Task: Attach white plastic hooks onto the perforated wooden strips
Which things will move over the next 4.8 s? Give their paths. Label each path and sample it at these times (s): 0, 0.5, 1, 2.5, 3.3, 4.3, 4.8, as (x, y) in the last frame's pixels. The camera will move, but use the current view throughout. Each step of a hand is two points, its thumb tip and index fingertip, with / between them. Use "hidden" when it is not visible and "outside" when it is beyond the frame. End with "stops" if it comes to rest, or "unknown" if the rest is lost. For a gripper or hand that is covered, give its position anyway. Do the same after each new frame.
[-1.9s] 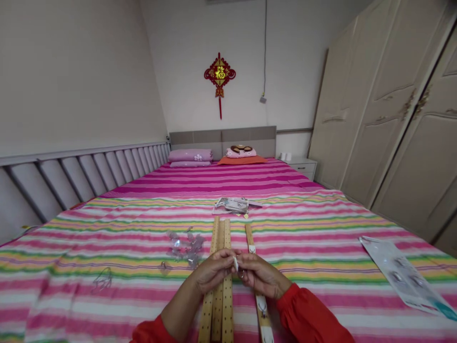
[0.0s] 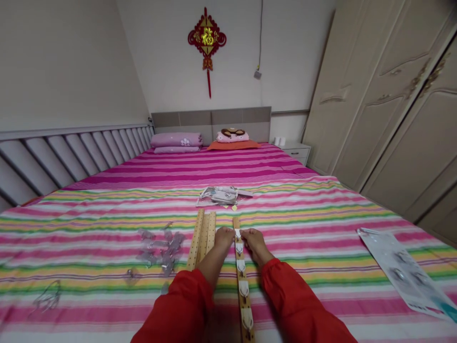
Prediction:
white plastic hook: (238, 233) (238, 235) (238, 234) (241, 246) stops
clear adhesive hook: (166, 287) (166, 287) (166, 287) (158, 303) (208, 265) (239, 239) (238, 238)
right hand: (240, 229)/(244, 234) (239, 230)/(243, 235) (241, 231)/(243, 241) (249, 265)/(248, 266) (247, 259)/(247, 266) (243, 236)/(246, 242) (241, 236)/(246, 243)

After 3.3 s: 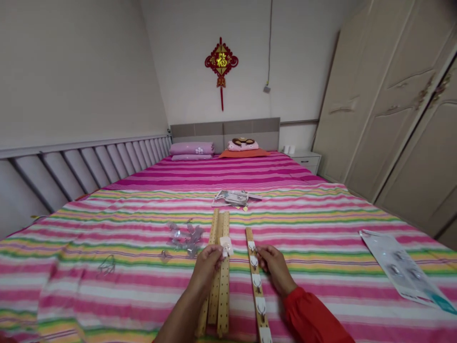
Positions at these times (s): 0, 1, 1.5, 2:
clear adhesive hook: (226, 247) (250, 234) stops
left hand: (224, 246)/(222, 251) (249, 231)/(246, 233) unknown
right hand: (257, 245)/(257, 252) (253, 230)/(256, 235) stops

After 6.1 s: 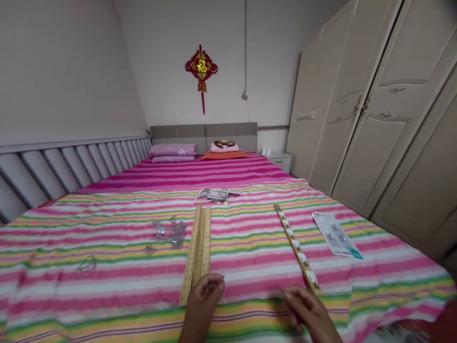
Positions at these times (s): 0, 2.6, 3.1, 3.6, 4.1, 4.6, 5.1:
perforated wooden strip: (206, 250) (205, 254) (212, 254) (223, 255) stops
left hand: (223, 285)/(222, 284) (214, 296)/(214, 273) (221, 296)/(213, 274) (230, 298)/(225, 283) (234, 308)/(228, 286) (147, 249)/(153, 240) (143, 252)/(148, 251)
right hand: (288, 293)/(286, 296) (205, 265)/(207, 258) (215, 263)/(216, 251) (224, 264)/(226, 253) (222, 265)/(225, 260) (229, 262)/(229, 263) (229, 261)/(229, 262)

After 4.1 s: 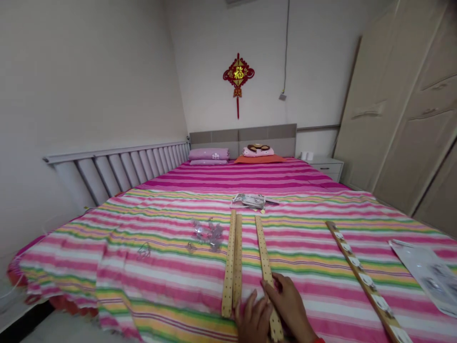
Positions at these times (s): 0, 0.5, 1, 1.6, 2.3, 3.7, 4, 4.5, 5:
clear adhesive hook: (191, 247) (190, 247) (189, 247) (228, 272) (265, 306) (276, 313) (275, 311) (275, 311) (276, 316)
left hand: (283, 336)/(273, 307) (191, 245)/(195, 237) (187, 247)/(191, 247) (231, 275)/(227, 275) (263, 304)/(259, 297) (274, 307)/(269, 311) (269, 304)/(265, 305) (269, 303)/(266, 305) (269, 297)/(266, 307)
right hand: (265, 279)/(267, 275) (273, 278)/(271, 278) (273, 277)/(271, 278) (277, 278)/(274, 279) (263, 324)/(271, 317) (280, 301)/(280, 305) (277, 301)/(280, 305) (277, 302)/(279, 307) (279, 300)/(281, 310)

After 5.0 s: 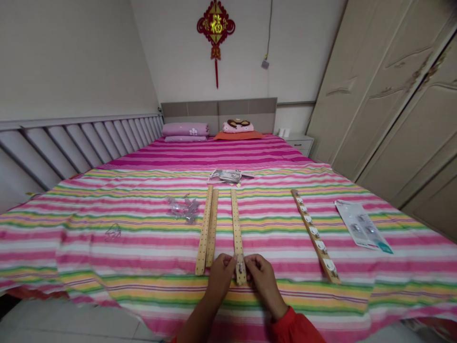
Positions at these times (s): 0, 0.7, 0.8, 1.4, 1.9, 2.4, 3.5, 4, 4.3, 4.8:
clear adhesive hook: hidden hidden hidden (184, 217) (184, 219) (185, 222) (236, 262) (240, 263) (244, 264) (244, 267)
left hand: (237, 255)/(234, 263) (239, 249)/(235, 259) (237, 248)/(236, 261) (183, 220)/(189, 215) (183, 221)/(186, 223) (184, 225)/(183, 227) (237, 263)/(233, 268) (237, 263)/(234, 268) (238, 264)/(232, 266) (241, 266)/(238, 265)
right hand: (244, 256)/(246, 263) (242, 269)/(241, 269) (241, 269)/(240, 269) (248, 261)/(247, 266) (246, 262)/(245, 266) (247, 261)/(246, 266) (241, 270)/(241, 267) (251, 259)/(249, 263) stops

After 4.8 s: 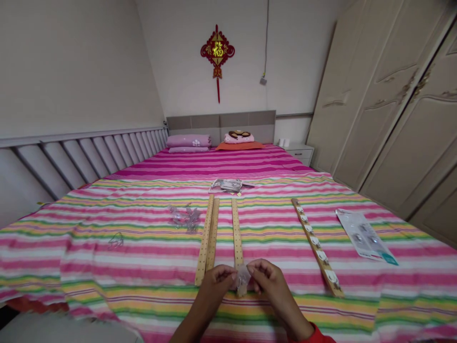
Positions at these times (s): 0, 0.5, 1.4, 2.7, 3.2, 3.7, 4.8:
clear adhesive hook: (243, 276) (239, 254) (239, 254) (239, 256) (239, 256) (239, 256) hidden
clear adhesive hook: hidden hidden hidden hidden (175, 224) (173, 224) (227, 256)
left hand: (240, 274)/(237, 274) (237, 250)/(235, 252) (235, 251)/(234, 252) (235, 260)/(238, 247) (173, 221)/(174, 225) (171, 224)/(170, 230) (221, 253)/(222, 256)
right hand: (248, 265)/(248, 269) (242, 245)/(243, 246) (241, 247)/(244, 248) (244, 241)/(247, 252) (244, 242)/(246, 251) (244, 242)/(246, 252) (229, 252)/(227, 242)

